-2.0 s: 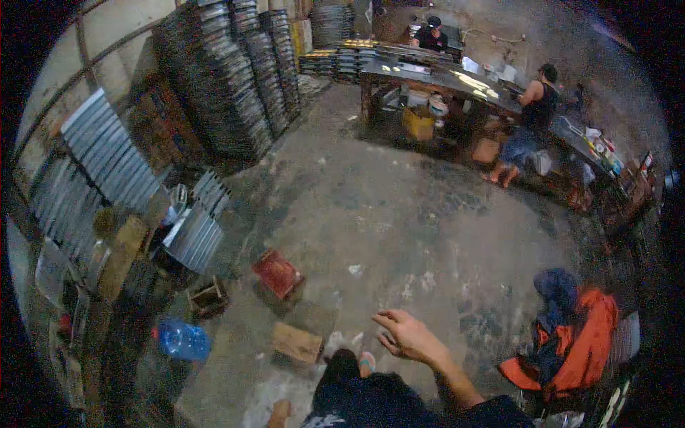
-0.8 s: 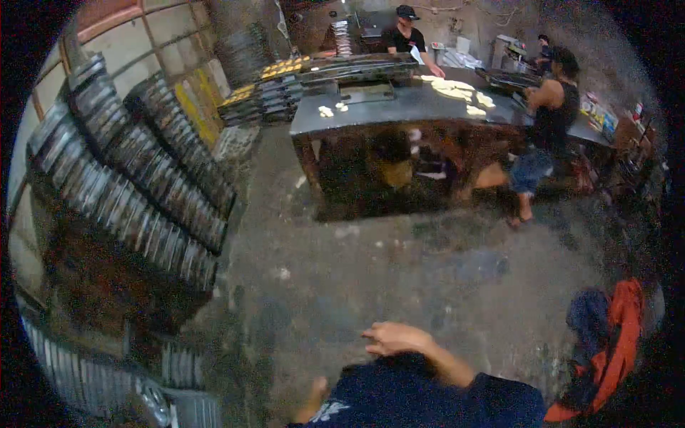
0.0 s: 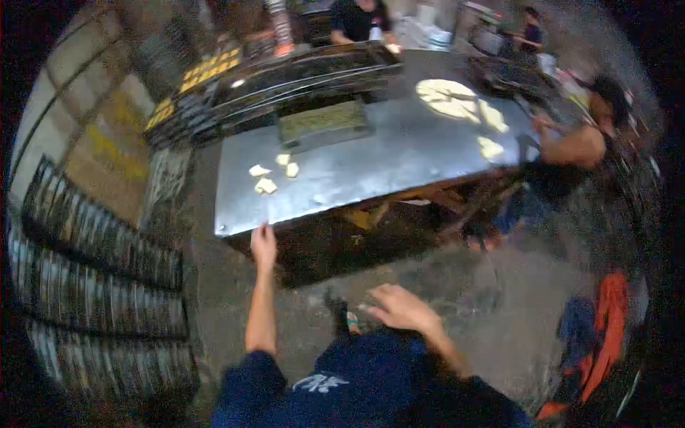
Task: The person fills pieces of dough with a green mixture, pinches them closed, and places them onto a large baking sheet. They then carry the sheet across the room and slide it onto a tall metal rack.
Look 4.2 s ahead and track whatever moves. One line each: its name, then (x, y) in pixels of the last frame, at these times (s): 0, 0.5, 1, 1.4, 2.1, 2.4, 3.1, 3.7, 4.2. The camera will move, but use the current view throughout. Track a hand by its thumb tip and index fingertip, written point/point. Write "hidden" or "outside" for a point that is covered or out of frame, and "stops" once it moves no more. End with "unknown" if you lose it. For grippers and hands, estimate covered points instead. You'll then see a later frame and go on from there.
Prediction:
pale dough piece 1: (269, 187) (271, 180) (273, 174) (302, 131) (270, 139) (296, 119) (351, 122) (366, 120) (404, 147)
left hand: (270, 226)/(267, 222) (278, 180)/(272, 175) (267, 179)/(263, 181) (304, 138)/(297, 135) (267, 139)/(271, 143) (289, 117)/(298, 121) (349, 126)/(350, 126) (361, 114)/(362, 118) (382, 65)/(392, 56)
right hand: (370, 312)/(371, 293) (363, 190)/(359, 187) (486, 94)/(494, 96) (304, 135)/(303, 133) (299, 130)/(299, 131) (306, 114)/(303, 113) (353, 115)/(352, 113) (370, 114)/(370, 113) (404, 138)/(406, 141)

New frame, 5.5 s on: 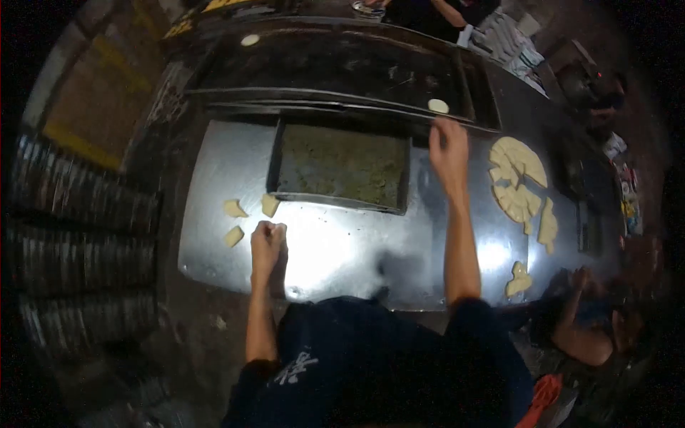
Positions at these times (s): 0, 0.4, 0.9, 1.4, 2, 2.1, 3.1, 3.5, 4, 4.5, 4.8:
pale dough piece 2: (278, 230) (322, 249) (274, 252) (335, 190) (346, 191) (343, 191) (312, 265) (318, 263) (394, 82) (391, 94) (391, 94)
pale dough piece 3: (270, 204) (270, 204) (270, 204) (270, 204) (270, 204) (270, 204) (270, 204) (270, 204) (266, 215) (306, 221) (284, 220)
left hand: (278, 229)/(274, 230) (318, 248)/(316, 233) (269, 251)/(276, 249) (328, 181)/(336, 181) (339, 186)/(339, 182) (333, 190)/(337, 176) (245, 266)/(247, 260) (258, 203)/(251, 194) (263, 216)/(259, 207) (302, 222)/(300, 211) (281, 218)/(285, 215)
right hand: (437, 128)/(438, 122) (325, 249)/(325, 239) (355, 186)/(349, 178) (343, 185)/(337, 170) (352, 188)/(350, 176) (354, 189)/(351, 178) (303, 240)/(309, 231) (309, 262)/(313, 252) (392, 88)/(397, 78) (315, 214)/(316, 201) (345, 163)/(343, 151)

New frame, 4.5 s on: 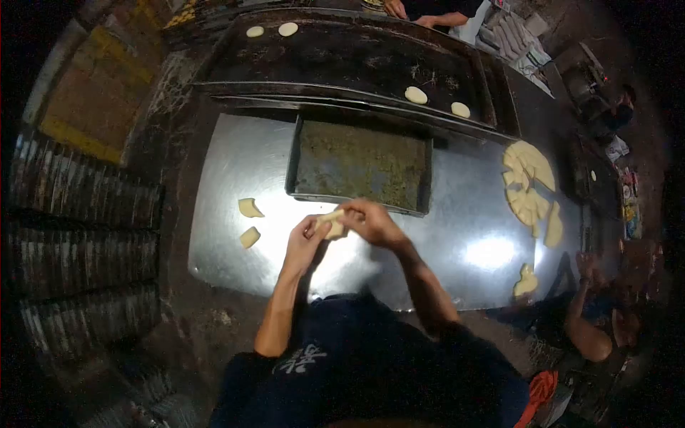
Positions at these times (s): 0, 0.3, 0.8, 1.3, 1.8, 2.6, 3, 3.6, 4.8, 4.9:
pale dough piece 3: (332, 225) (308, 223) (341, 187) (369, 164) (356, 182) (387, 245) (380, 251) (371, 259) (365, 81) (365, 81)
pale dough piece 4: (249, 238) (249, 238) (249, 238) (249, 238) (249, 238) (249, 238) (252, 239) (256, 242) (297, 219) (288, 221)
left hand: (329, 226)/(325, 214) (307, 223)/(309, 218) (332, 180)/(340, 183) (363, 163)/(369, 161) (356, 180)/(363, 173) (383, 238)/(388, 238) (288, 218)/(291, 213) (259, 243)/(257, 237) (291, 216)/(298, 213) (282, 218)/(291, 214)
right hand: (342, 218)/(342, 204) (368, 164)/(366, 151) (369, 170)/(367, 163) (371, 177)/(379, 156) (370, 187)/(368, 178) (399, 257)/(396, 257) (376, 262)/(385, 264) (371, 264)/(372, 254) (357, 163)/(356, 150) (355, 159)/(355, 148)

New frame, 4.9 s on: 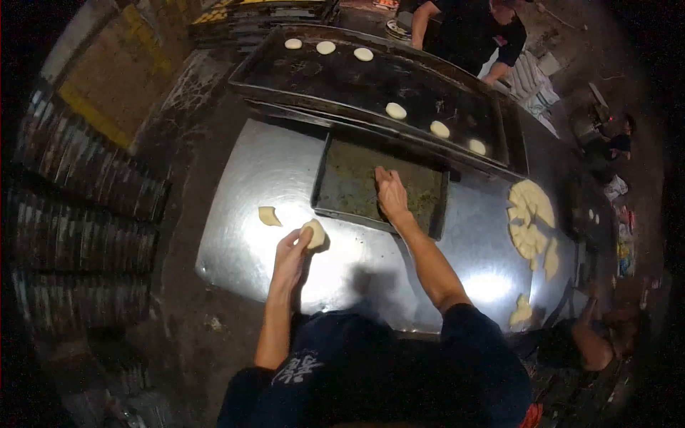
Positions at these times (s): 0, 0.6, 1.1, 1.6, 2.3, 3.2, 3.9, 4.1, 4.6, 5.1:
pale dough piece 4: (312, 233) (361, 201) (387, 190) (385, 189) (438, 279) hidden (412, 262) (383, 116) (349, 98) (349, 98)
pale dough piece 5: (269, 216) (269, 216) (269, 216) (269, 216) (269, 216) (269, 216) (269, 216) (269, 216) (272, 218) (325, 240)
left hand: (309, 229)/(316, 227) (356, 193)/(364, 198) (382, 183)/(387, 182) (381, 189)/(385, 181) (451, 272)/(450, 272) (422, 278)/(418, 272) (317, 246)/(320, 243) (267, 242)/(271, 239) (269, 217)/(265, 214) (321, 240)/(323, 234)
right hand: (378, 183)/(378, 172) (392, 191)/(388, 188) (396, 199)/(398, 181) (394, 197)/(392, 184) (450, 284)/(449, 281) (435, 288)/(436, 291) (417, 268)/(415, 256) (386, 128)/(386, 114) (341, 190)/(338, 183) (359, 210)/(360, 198)

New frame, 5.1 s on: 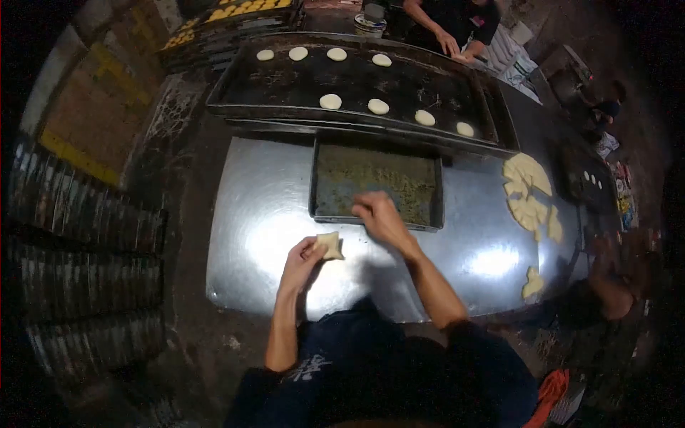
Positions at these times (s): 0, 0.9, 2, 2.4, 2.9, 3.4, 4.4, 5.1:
pale dough piece 5: (329, 246) (363, 197) (373, 185) (358, 197) (342, 245) (318, 189) (279, 99) (284, 99)
left hand: (325, 247)/(326, 241) (355, 191)/(361, 192) (367, 185)/(369, 175) (351, 193)/(360, 190) (336, 246)/(336, 239) (266, 299)/(266, 290) (220, 266)/(222, 259) (319, 241)/(316, 232)
right hand: (357, 211)/(357, 200) (370, 197)/(369, 187) (386, 186)/(383, 173) (372, 202)/(369, 190) (347, 250)/(344, 244) (319, 254)/(325, 242) (280, 99)/(284, 101) (503, 283)/(503, 282)

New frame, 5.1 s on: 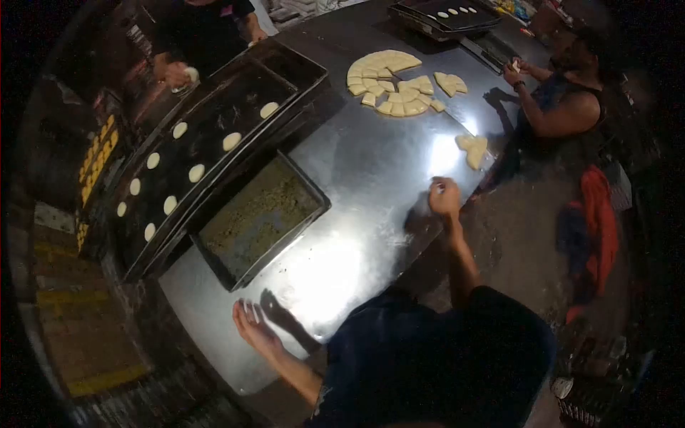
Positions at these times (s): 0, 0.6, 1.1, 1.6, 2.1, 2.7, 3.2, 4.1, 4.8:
pale dough piece 6: (474, 160) (395, 188) (268, 312) (225, 342) (222, 268) (229, 268) (235, 296) (290, 309) (258, 308)
left hand: (238, 310)/(236, 303) (306, 269)/(300, 261) (277, 311)/(274, 303) (233, 339)/(236, 331) (226, 264)/(235, 256) (236, 257)/(236, 251) (240, 287)/(244, 275) (266, 356)/(263, 349) (228, 354)/(231, 348)
right hand: (435, 183)/(435, 181) (395, 193)/(397, 186) (267, 285)/(261, 280) (239, 232)/(234, 229) (234, 249)/(229, 240) (241, 256)/(231, 248) (248, 285)/(239, 277) (278, 291)/(280, 280) (272, 301)/(265, 296)

